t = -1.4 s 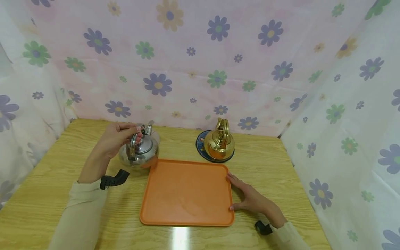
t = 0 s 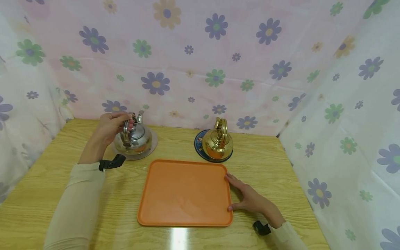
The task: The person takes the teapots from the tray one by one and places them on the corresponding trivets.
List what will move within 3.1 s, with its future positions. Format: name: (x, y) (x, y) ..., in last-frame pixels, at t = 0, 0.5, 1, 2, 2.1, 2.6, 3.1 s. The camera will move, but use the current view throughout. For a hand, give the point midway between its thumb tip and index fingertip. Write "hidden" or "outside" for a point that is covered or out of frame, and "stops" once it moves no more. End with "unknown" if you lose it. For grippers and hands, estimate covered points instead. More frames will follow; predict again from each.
left hand: (128, 116) (127, 115) (125, 118) (122, 118) (121, 118) (117, 122) (115, 132)

